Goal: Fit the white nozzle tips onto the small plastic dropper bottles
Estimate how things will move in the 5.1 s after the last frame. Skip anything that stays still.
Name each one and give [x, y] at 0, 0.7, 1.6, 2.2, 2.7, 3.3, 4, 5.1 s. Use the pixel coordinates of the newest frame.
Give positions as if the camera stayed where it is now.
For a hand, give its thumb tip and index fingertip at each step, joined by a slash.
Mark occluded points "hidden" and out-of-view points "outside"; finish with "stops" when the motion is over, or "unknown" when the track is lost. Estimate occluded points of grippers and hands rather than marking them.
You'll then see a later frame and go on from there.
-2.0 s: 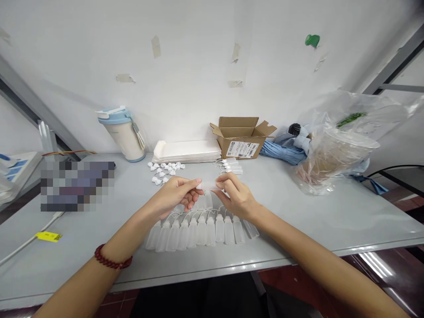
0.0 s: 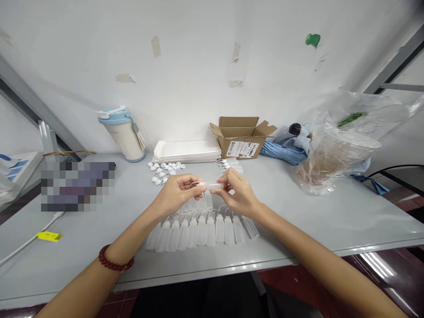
small translucent dropper bottle: [213, 186] [211, 186] [212, 185] [230, 177] [237, 175] stops
white nozzle tip: [202, 185] [202, 186] [204, 185] [222, 177] [230, 174] stops
small translucent dropper bottle: hidden hidden hidden [208, 199] [208, 199] [208, 199] [209, 198] [210, 188]
white nozzle tip: hidden hidden hidden hidden hidden [177, 176] [187, 178] [200, 183]
left hand: [208, 186]/[206, 187] [207, 184]/[198, 199] [202, 182]/[201, 188] [165, 180]/[168, 179] [165, 182]/[168, 185] [178, 177]/[180, 174] [190, 178]/[191, 177] [202, 184]/[203, 184]
right hand: [213, 190]/[220, 188] [215, 189]/[211, 184] [215, 181]/[227, 193] [230, 178]/[233, 184] [243, 178]/[241, 178] [222, 184]/[222, 184] [211, 197]/[208, 198] [214, 192]/[210, 192]

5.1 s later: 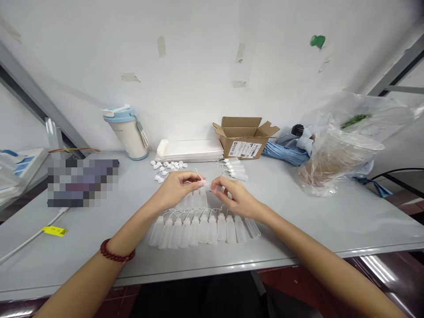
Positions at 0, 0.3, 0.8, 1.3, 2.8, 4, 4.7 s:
left hand: [205, 183]/[206, 183] [207, 185]/[208, 185] [208, 184]/[203, 195] [210, 187]/[207, 187] [211, 184]/[208, 192] [207, 182]/[205, 190] [207, 180]/[203, 196]
right hand: [216, 191]/[213, 191] [215, 184]/[214, 182] [214, 181]/[216, 185] [215, 179]/[219, 185] [216, 178]/[221, 185] [215, 184]/[213, 187] [215, 185]/[211, 186]

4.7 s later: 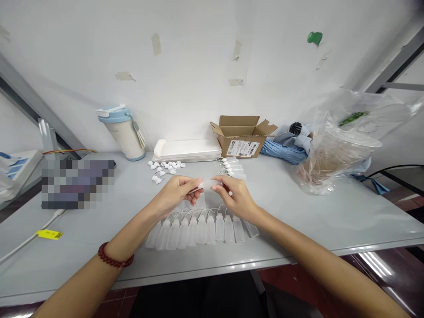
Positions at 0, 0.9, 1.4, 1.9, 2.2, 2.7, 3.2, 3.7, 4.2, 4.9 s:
small translucent dropper bottle: [211, 184] [214, 182] [235, 178] [239, 178] stops
white nozzle tip: [201, 185] [206, 181] [227, 180] [232, 178] stops
small translucent dropper bottle: hidden hidden [202, 199] [202, 199] [202, 199] [202, 199] [201, 198] [207, 193] [208, 190] [211, 187]
white nozzle tip: hidden hidden hidden hidden hidden hidden [164, 180] [183, 175] [197, 178] [199, 182]
left hand: [204, 180]/[200, 196] [203, 176]/[205, 183] [186, 165]/[188, 170] [177, 162]/[179, 166] [164, 166]/[167, 166] [160, 178]/[164, 177] [163, 183]/[166, 183] [187, 178]/[187, 174] [198, 178]/[198, 176] [202, 182]/[200, 180]
right hand: [213, 185]/[209, 186] [218, 174]/[221, 187] [234, 176]/[233, 179] [241, 182]/[244, 178] [242, 182]/[244, 177] [233, 177]/[235, 175] [207, 210]/[199, 205] [209, 198]/[203, 198] [210, 199]/[205, 198] [215, 190]/[211, 192]

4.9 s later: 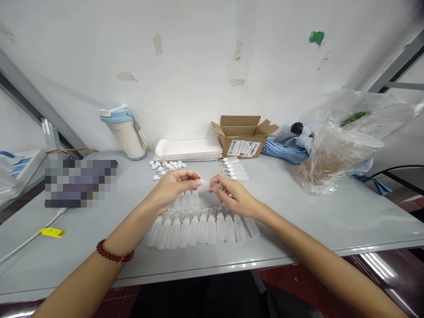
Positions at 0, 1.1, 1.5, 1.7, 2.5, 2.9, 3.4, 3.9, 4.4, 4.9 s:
left hand: [203, 182]/[201, 180] [204, 181]/[195, 193] [204, 186]/[205, 181] [205, 182]/[204, 186] [205, 181]/[201, 193] [207, 183]/[203, 189] [204, 177]/[202, 193] [204, 183]/[205, 188] [205, 177]/[202, 193] [207, 181]/[203, 194]
right hand: [216, 190]/[212, 191] [211, 186]/[217, 185] [214, 182]/[218, 183] [213, 183]/[217, 183] [212, 184]/[216, 182] [214, 186]/[209, 186] [216, 182]/[210, 184] [217, 177]/[219, 188] [217, 179]/[214, 185] [217, 180]/[212, 185]

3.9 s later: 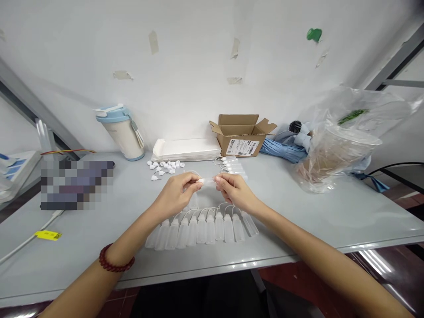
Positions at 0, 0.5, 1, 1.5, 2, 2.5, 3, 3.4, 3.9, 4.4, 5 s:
small translucent dropper bottle: [210, 181] [208, 182] [209, 184] [210, 183] [228, 178] [240, 182] [240, 182] [242, 188] stops
white nozzle tip: [201, 180] [201, 182] [201, 184] [203, 183] [220, 179] [232, 181] [233, 182] [233, 183] [233, 186] [233, 186] hidden
small translucent dropper bottle: [194, 199] [194, 199] [194, 199] [194, 199] [194, 199] [194, 199] [194, 199] [194, 199] [196, 199] [204, 192] [204, 187]
white nozzle tip: hidden hidden hidden hidden hidden hidden hidden hidden [159, 180] [174, 172] [196, 177]
left hand: [202, 182]/[203, 188] [203, 177]/[200, 193] [205, 181]/[201, 194] [204, 184]/[204, 189] [184, 169]/[182, 179] [170, 168]/[171, 174] unknown
right hand: [215, 176]/[217, 188] [215, 178]/[212, 185] [215, 179]/[210, 184] [215, 177]/[224, 187] [228, 173]/[234, 182] [240, 185]/[245, 186] [239, 183]/[246, 179] [211, 191]/[206, 188] [200, 208]/[193, 202] [205, 200]/[198, 195] [207, 197]/[199, 193]

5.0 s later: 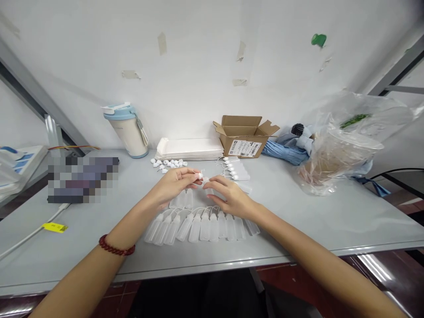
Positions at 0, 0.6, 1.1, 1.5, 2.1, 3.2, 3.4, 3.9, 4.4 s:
small translucent dropper bottle: [207, 185] [209, 183] [212, 181] [214, 179] [213, 181] [212, 181] [213, 181] [215, 181] [238, 177]
white nozzle tip: [199, 176] [202, 178] [203, 180] [205, 178] [205, 180] [204, 180] [206, 181] [208, 181] [230, 180]
left hand: [201, 174]/[203, 175] [204, 176]/[205, 181] [206, 180]/[207, 182] [207, 175]/[206, 183] [209, 179]/[209, 189] [206, 176]/[203, 191] [208, 179]/[204, 193] [209, 186]/[208, 185] [196, 171]/[195, 174]
right hand: [210, 196]/[202, 191] [213, 182]/[212, 182] [215, 177]/[219, 179] [217, 172]/[220, 178] [217, 174]/[221, 178] [217, 178]/[216, 184] [217, 178]/[216, 184] [219, 176]/[223, 187] [237, 178]/[238, 178]

